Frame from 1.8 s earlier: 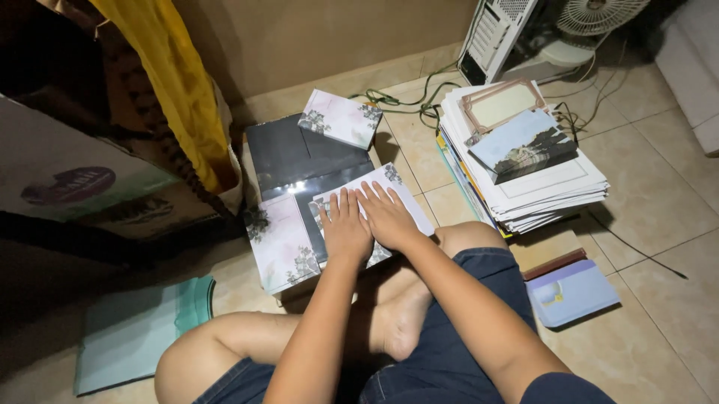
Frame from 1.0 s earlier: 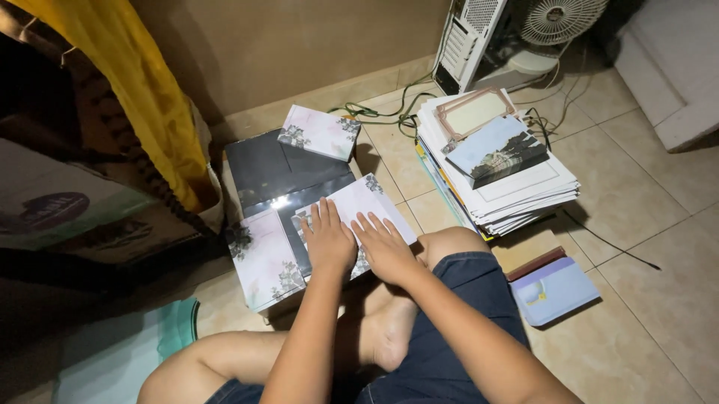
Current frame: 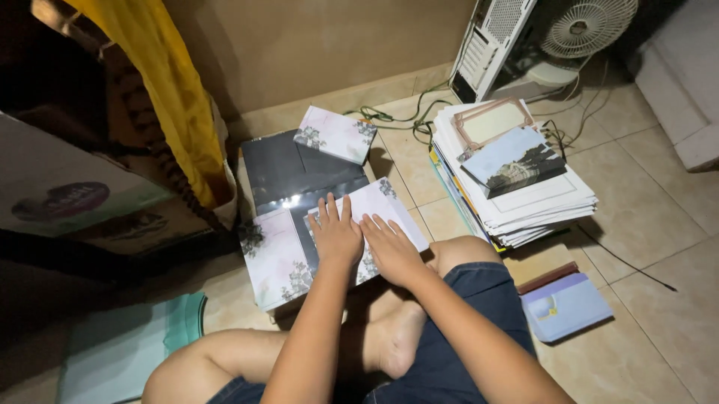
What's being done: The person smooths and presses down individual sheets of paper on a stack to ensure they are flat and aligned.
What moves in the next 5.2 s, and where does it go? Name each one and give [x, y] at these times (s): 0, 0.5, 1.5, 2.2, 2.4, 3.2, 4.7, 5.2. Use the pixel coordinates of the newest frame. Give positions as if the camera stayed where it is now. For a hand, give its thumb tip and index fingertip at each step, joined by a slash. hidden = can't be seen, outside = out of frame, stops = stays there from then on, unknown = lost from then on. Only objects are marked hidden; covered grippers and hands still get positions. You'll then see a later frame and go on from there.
pale pink floral paper sheet: [344, 240] [342, 240] [338, 233] [340, 236] [340, 236] [274, 256] [278, 246] [278, 246]
pale pink floral paper sheet: [385, 211] [385, 211] [385, 211] [385, 211] [385, 211] [385, 211] [370, 210] [374, 208]
left hand: [352, 221]/[345, 199] [351, 223]/[340, 202] [377, 257]/[352, 225] [381, 276]/[353, 228] [380, 275]/[353, 227] [303, 291]/[306, 260] [357, 210]/[357, 196] [349, 210]/[352, 197]
right hand: [373, 245]/[361, 224] [373, 242]/[360, 221] [356, 216]/[344, 197] [358, 216]/[346, 199] [371, 240]/[359, 219] [363, 234]/[359, 212] [383, 249]/[364, 225] [388, 241]/[393, 204]

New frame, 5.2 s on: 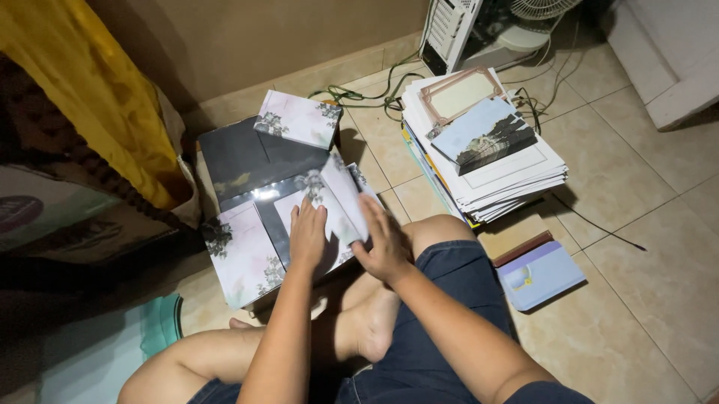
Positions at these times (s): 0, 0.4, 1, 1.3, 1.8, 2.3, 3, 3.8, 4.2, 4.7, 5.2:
pale pink floral paper sheet: [340, 205] [321, 221] [303, 230] [306, 223] [300, 229] [295, 241] [292, 244] [293, 246] [289, 249] [299, 238] [303, 239]
left hand: [319, 209]/[322, 194] [307, 214]/[313, 198] [327, 209]/[315, 186] [324, 206]/[313, 188] [326, 218]/[313, 196] stops
right hand: [357, 238]/[357, 201] [353, 233]/[340, 207] [346, 236]/[332, 214] [339, 267]/[329, 221] [352, 237]/[326, 216] [340, 225]/[319, 207] [335, 222]/[317, 203] [344, 234]/[326, 213] [337, 227]/[323, 207] [341, 226]/[327, 205] [343, 223]/[322, 205]

